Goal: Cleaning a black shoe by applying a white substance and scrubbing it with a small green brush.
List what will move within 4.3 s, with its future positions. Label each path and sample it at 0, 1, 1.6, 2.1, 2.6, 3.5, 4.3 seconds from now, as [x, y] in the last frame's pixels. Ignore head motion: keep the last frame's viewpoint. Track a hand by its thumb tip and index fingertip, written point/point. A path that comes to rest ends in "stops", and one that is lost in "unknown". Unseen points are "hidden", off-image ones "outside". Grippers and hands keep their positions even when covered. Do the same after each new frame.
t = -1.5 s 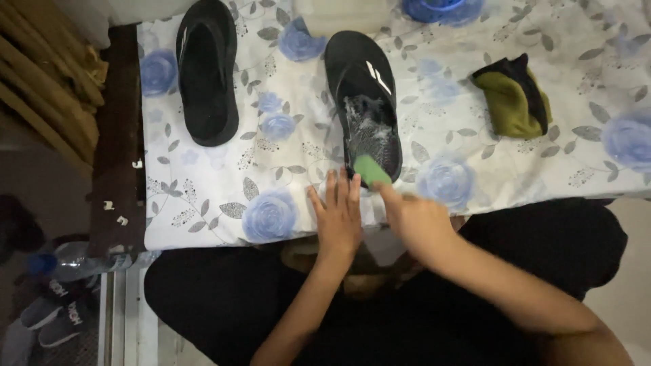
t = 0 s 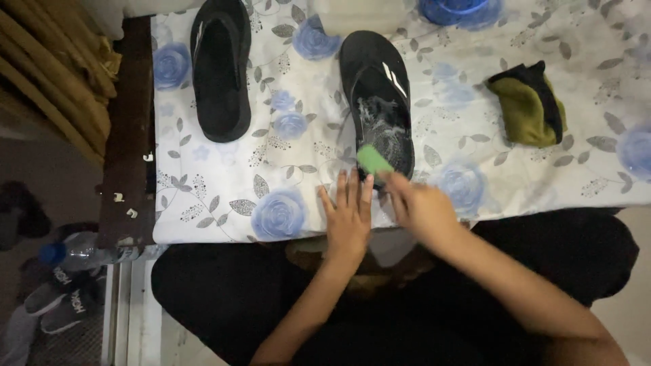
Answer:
small green brush: [377, 165] [408, 159] [401, 138] [399, 140] [403, 133] [409, 139] [413, 143]
right hand: [389, 190]/[386, 180] [419, 184]/[419, 177] [410, 165]/[407, 153] [406, 165]/[404, 157] [412, 161]/[408, 149] [422, 172]/[417, 156] [425, 173]/[418, 159]

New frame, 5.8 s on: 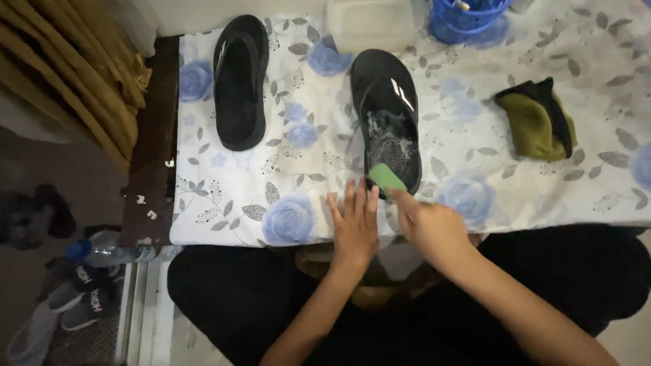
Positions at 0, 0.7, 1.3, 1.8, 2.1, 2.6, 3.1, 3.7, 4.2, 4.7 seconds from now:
small green brush: [389, 182] [413, 152] [410, 148] [408, 146] [418, 187] [416, 191] [408, 186] [406, 154] [397, 149] [397, 161]
right hand: [405, 210]/[398, 198] [424, 182]/[416, 166] [417, 181]/[409, 154] [417, 179]/[407, 150] [431, 227]/[417, 194] [431, 230]/[425, 196] [419, 222]/[410, 195] [416, 187]/[411, 169] [407, 175]/[401, 162] [411, 191]/[405, 177]

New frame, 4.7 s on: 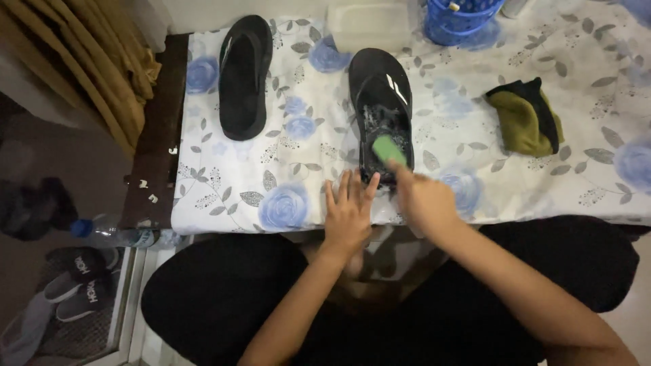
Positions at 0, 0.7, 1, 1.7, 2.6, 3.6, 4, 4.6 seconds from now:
small green brush: [391, 155] [396, 164] [386, 142] [406, 180] [407, 171] [398, 172] [399, 161] [394, 202]
left hand: [362, 197]/[379, 171] [365, 212]/[365, 165] [363, 196]/[366, 166] [367, 208]/[369, 178] [361, 196]/[373, 174] [371, 199]/[368, 191] [361, 199]/[373, 186] [359, 200]/[372, 186]
right hand: [403, 182]/[397, 170] [412, 198]/[404, 180] [392, 172]/[393, 165] [418, 210]/[417, 195] [413, 194]/[417, 193] [407, 200]/[407, 191] [402, 183]/[407, 178] [408, 231]/[405, 220]

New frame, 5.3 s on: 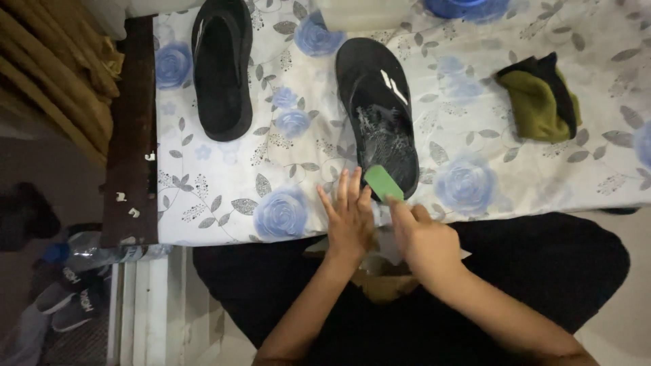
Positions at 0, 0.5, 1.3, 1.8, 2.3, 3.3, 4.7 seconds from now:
small green brush: [386, 186] [387, 192] [378, 159] [379, 161] [375, 147] [392, 198] [390, 131]
left hand: [360, 191]/[368, 185] [367, 199]/[373, 190] [360, 200]/[372, 182] [361, 197]/[366, 180] [365, 204]/[369, 179] [360, 203]/[371, 182] [358, 202]/[371, 178]
right hand: [398, 218]/[396, 207] [396, 220]/[396, 210] [387, 185]/[384, 173] [390, 182]/[388, 177] [385, 173]/[381, 159] [404, 226]/[400, 211] [401, 160]/[395, 137]

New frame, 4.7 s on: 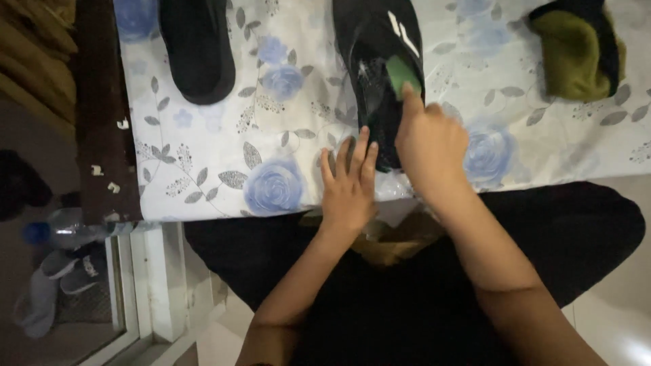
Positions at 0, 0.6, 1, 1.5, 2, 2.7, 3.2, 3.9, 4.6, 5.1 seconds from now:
small green brush: [404, 79] [410, 87] [419, 163] [406, 170] [420, 163] [394, 158] [408, 164] [403, 134] [422, 147] [417, 143]
left hand: [362, 165]/[378, 139] [361, 168]/[379, 141] [357, 171]/[378, 146] [358, 181]/[375, 149] [359, 172]/[377, 152] [363, 168]/[376, 152] [360, 169]/[378, 149] [357, 172]/[376, 148] [365, 180]/[375, 151] [361, 176]/[375, 150]
right hand: [415, 116]/[410, 87] [421, 118]/[416, 98] [430, 191]/[427, 181] [421, 208]/[415, 191] [433, 198]/[430, 188] [406, 191]/[398, 174] [418, 201]/[416, 190] [410, 169]/[408, 157] [436, 176]/[432, 167] [430, 169]/[431, 161]

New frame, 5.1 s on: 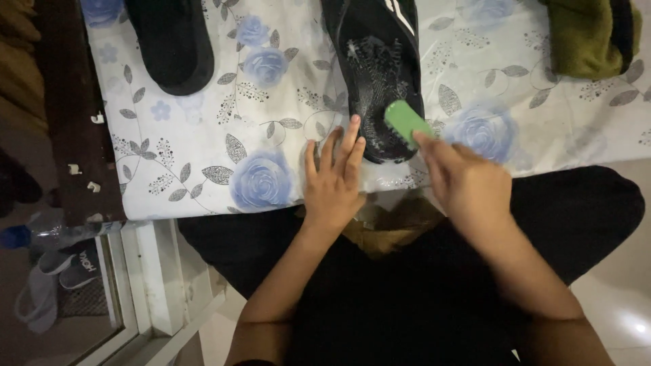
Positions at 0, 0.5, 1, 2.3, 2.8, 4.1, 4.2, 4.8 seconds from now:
small green brush: [410, 126] [385, 120] [378, 100] [393, 140] [398, 135] [420, 103] [403, 124] [417, 151]
left hand: [351, 163]/[365, 136] [372, 158]/[368, 132] [369, 154]/[370, 123] [356, 148]/[370, 124] [356, 146]/[375, 123] [353, 145]/[372, 119] [352, 143]/[376, 116] [353, 150]/[374, 119]
right hand: [424, 154]/[425, 145] [398, 153]/[390, 132] [395, 144]/[381, 109] [412, 180]/[395, 151] [413, 179]/[400, 143] [429, 141]/[422, 112] [413, 167]/[406, 139] [429, 188]/[425, 172]

